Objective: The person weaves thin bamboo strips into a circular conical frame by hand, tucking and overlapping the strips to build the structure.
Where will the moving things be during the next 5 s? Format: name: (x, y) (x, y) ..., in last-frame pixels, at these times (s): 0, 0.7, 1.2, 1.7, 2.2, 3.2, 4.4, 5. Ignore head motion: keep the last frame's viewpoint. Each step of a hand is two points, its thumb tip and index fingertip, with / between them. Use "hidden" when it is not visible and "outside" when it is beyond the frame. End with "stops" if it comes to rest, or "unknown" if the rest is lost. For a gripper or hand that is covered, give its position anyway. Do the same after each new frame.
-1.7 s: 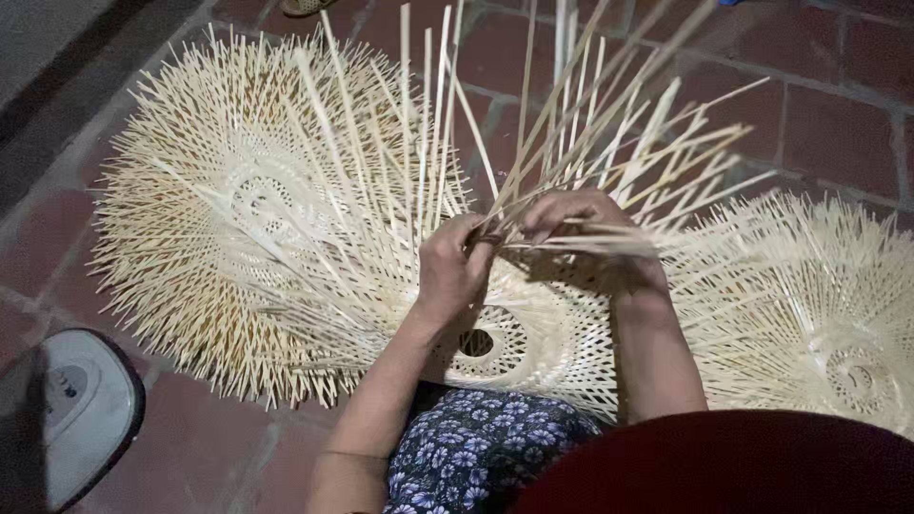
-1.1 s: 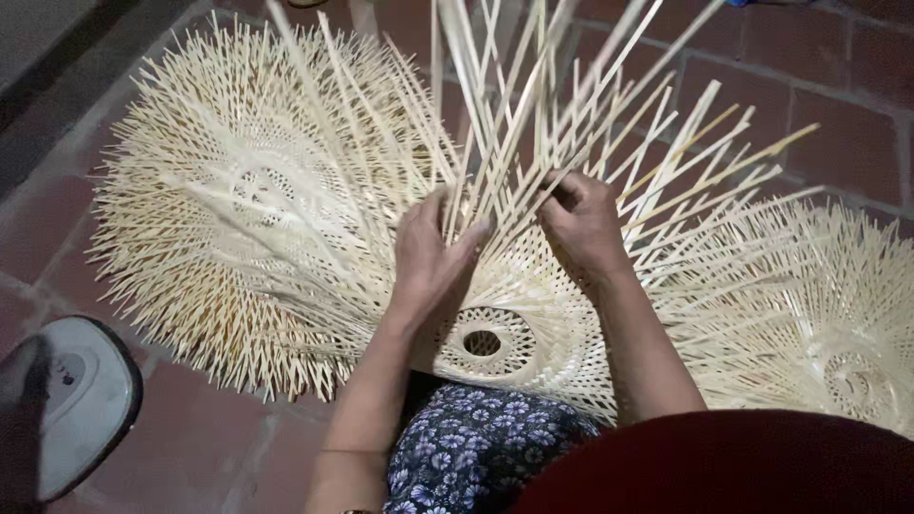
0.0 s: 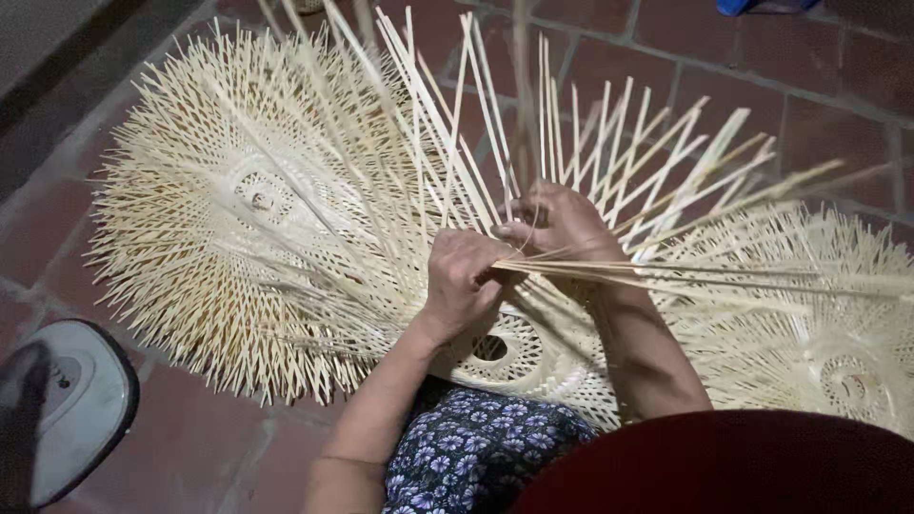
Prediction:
left hand: (513, 261)/(515, 259) (503, 260)/(506, 243) (516, 251)/(517, 253) (498, 243)/(494, 235) (501, 255)/(503, 247) (503, 241)/(494, 223) (509, 250)/(491, 234) (497, 240)/(500, 240)
right hand: (503, 227)/(512, 209) (532, 200)/(538, 171) (501, 230)/(510, 226) (572, 246)/(546, 238) (509, 203)/(514, 195) (523, 194)/(527, 161) (518, 189)/(512, 186) (510, 221)/(512, 209)

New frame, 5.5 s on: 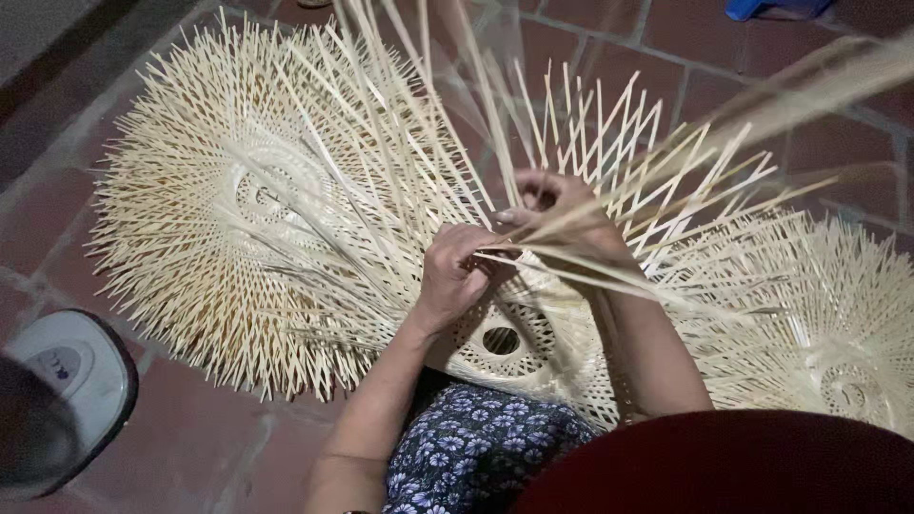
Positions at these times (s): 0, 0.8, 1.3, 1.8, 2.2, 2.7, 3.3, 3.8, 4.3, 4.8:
unfinished woven bamboo frame with long loose strips: (517, 294) (511, 293) (518, 292) (512, 290) (515, 289) (529, 285) (708, 142) (488, 270) (499, 293) (516, 320)
left hand: (512, 255)/(508, 248) (502, 238)/(491, 222) (502, 257)/(504, 245) (502, 250)/(499, 242) (487, 238)/(498, 245) (502, 241)/(497, 214) (507, 124)/(501, 121) (436, 259)/(434, 248) (448, 252)/(442, 248) (478, 258)/(470, 250)
right hand: (502, 216)/(504, 193) (562, 229)/(544, 222) (523, 195)/(530, 189) (520, 191)/(528, 188) (522, 220)/(529, 219) (525, 186)/(525, 201) outside (541, 224)/(525, 221) (536, 231)/(527, 235) (528, 247)/(522, 256)

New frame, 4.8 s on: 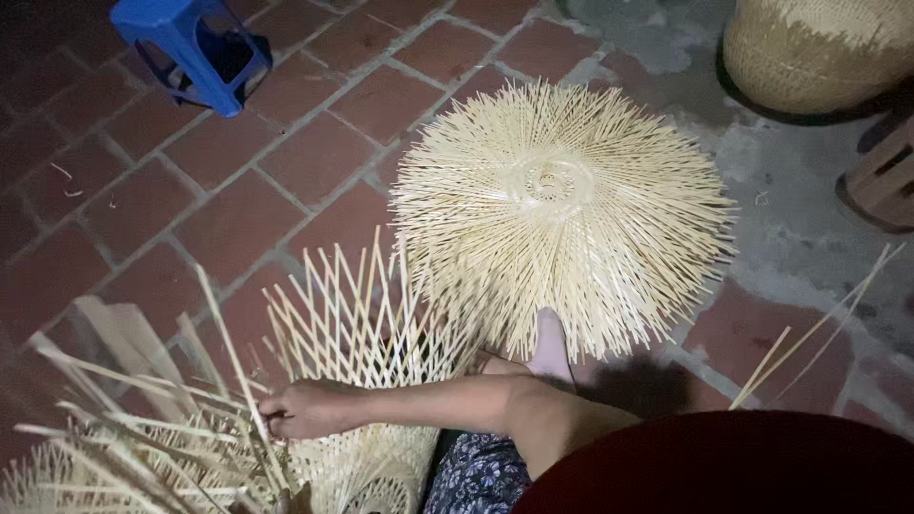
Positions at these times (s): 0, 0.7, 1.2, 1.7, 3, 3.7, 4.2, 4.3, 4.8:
unfinished woven bamboo frame with long loose strips: (350, 457) (330, 465) (324, 489) (310, 496) (304, 505) (320, 488) (310, 498) (316, 494) (318, 493)
left hand: (274, 466)/(265, 467) (299, 470)/(266, 470) (297, 475)/(265, 464) (274, 470)/(276, 468) (280, 472)/(279, 471) (288, 477)/(266, 464) (276, 472)/(277, 474) (280, 482)/(278, 476) (282, 477)/(279, 471)
right hand: (266, 433)/(278, 437) (284, 411)/(266, 403) (273, 423)/(274, 418) (252, 454)/(252, 446) (244, 474)/(228, 468) (260, 422)/(252, 400) (244, 491)/(241, 473) (254, 485)/(237, 461) (264, 474)/(249, 452)

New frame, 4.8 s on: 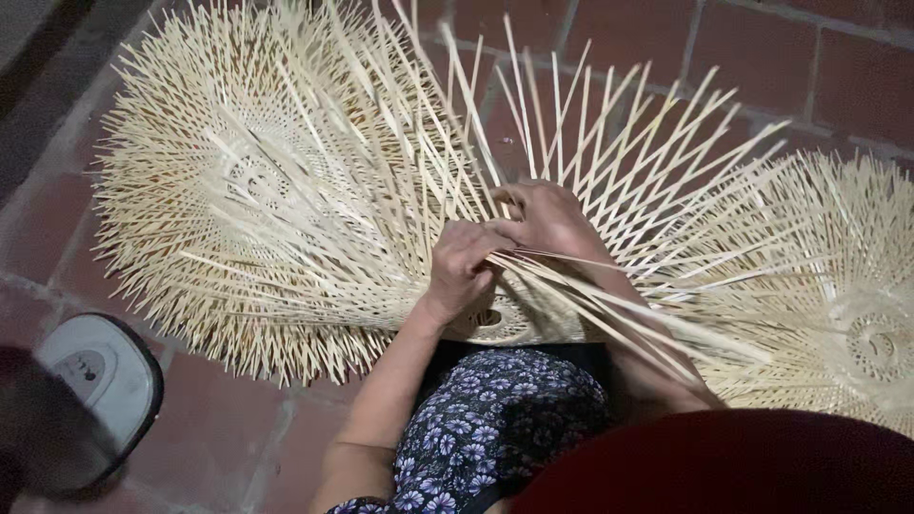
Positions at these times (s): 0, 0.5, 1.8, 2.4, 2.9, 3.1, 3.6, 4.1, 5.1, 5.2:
left hand: (503, 250)/(506, 244) (496, 234)/(488, 217) (492, 230)/(482, 215) (465, 222)/(434, 195) (481, 242)/(451, 220) (470, 241)/(452, 224) (501, 246)/(480, 221) (497, 245)/(497, 241) (503, 240)/(500, 239) (512, 250)/(505, 242)
right hand: (494, 232)/(498, 206) (540, 240)/(519, 233) (526, 217)/(516, 215) (509, 191)/(510, 187) (522, 196)/(513, 198) (525, 196)/(513, 200) (510, 201)/(501, 186) (484, 185)/(485, 186) (488, 228)/(482, 204) (489, 223)/(493, 204)

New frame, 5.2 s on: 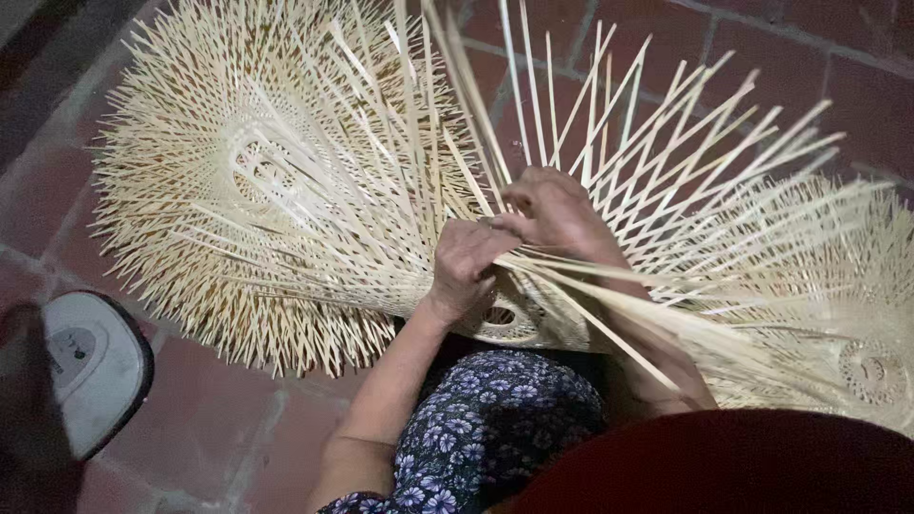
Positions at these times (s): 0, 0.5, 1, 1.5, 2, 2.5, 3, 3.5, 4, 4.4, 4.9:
left hand: (523, 252)/(516, 244) (523, 259)/(517, 244) (526, 265)/(523, 245) (501, 235)/(501, 231) (507, 246)/(513, 244) (526, 265)/(519, 250) (528, 263)/(520, 248) (509, 242)/(507, 238) (510, 236)/(509, 223) (482, 227)/(467, 221) (538, 255)/(515, 211)
right hand: (501, 224)/(505, 205) (498, 221)/(501, 206) (498, 226)/(504, 210) (544, 224)/(537, 220) (515, 197)/(514, 189) (485, 227)/(491, 205) (495, 222)/(501, 212) (496, 229)/(496, 223) (512, 198)/(518, 170) (551, 195)/(549, 203) (566, 199)/(559, 201)

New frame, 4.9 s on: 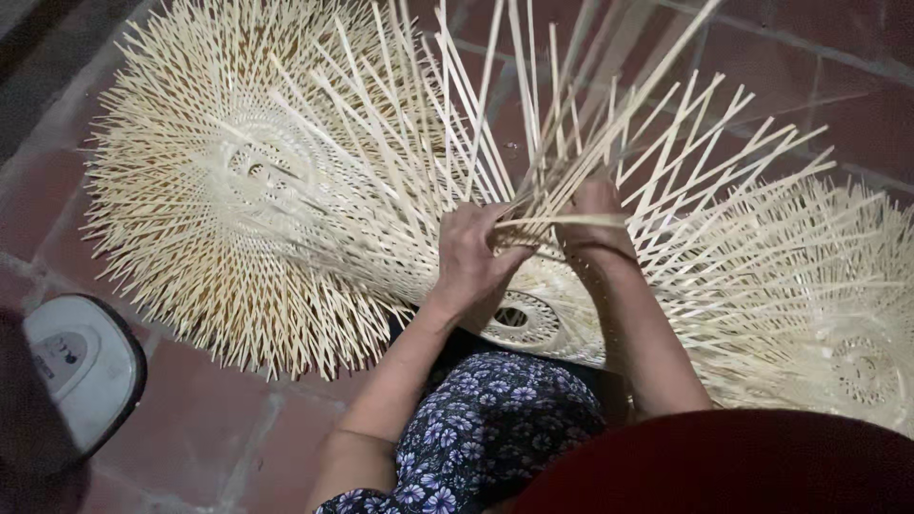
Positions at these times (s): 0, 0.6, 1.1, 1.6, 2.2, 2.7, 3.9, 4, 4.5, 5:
left hand: (539, 253)/(516, 209) (532, 244)/(531, 232) (542, 251)/(537, 243) (525, 256)/(517, 234) (525, 241)/(529, 239) (524, 236)/(522, 236) (537, 250)/(535, 242) (540, 248)/(545, 246) (553, 257)/(549, 251) (533, 240)/(524, 226)
right hand: (567, 197)/(560, 199) (535, 219)/(531, 203) (520, 215)/(548, 213) (566, 230)/(567, 219) (551, 201)/(548, 185) (545, 216)/(551, 206) (549, 197)/(557, 204) (550, 196)/(558, 209) (528, 224)/(536, 199) (570, 211)/(560, 195)

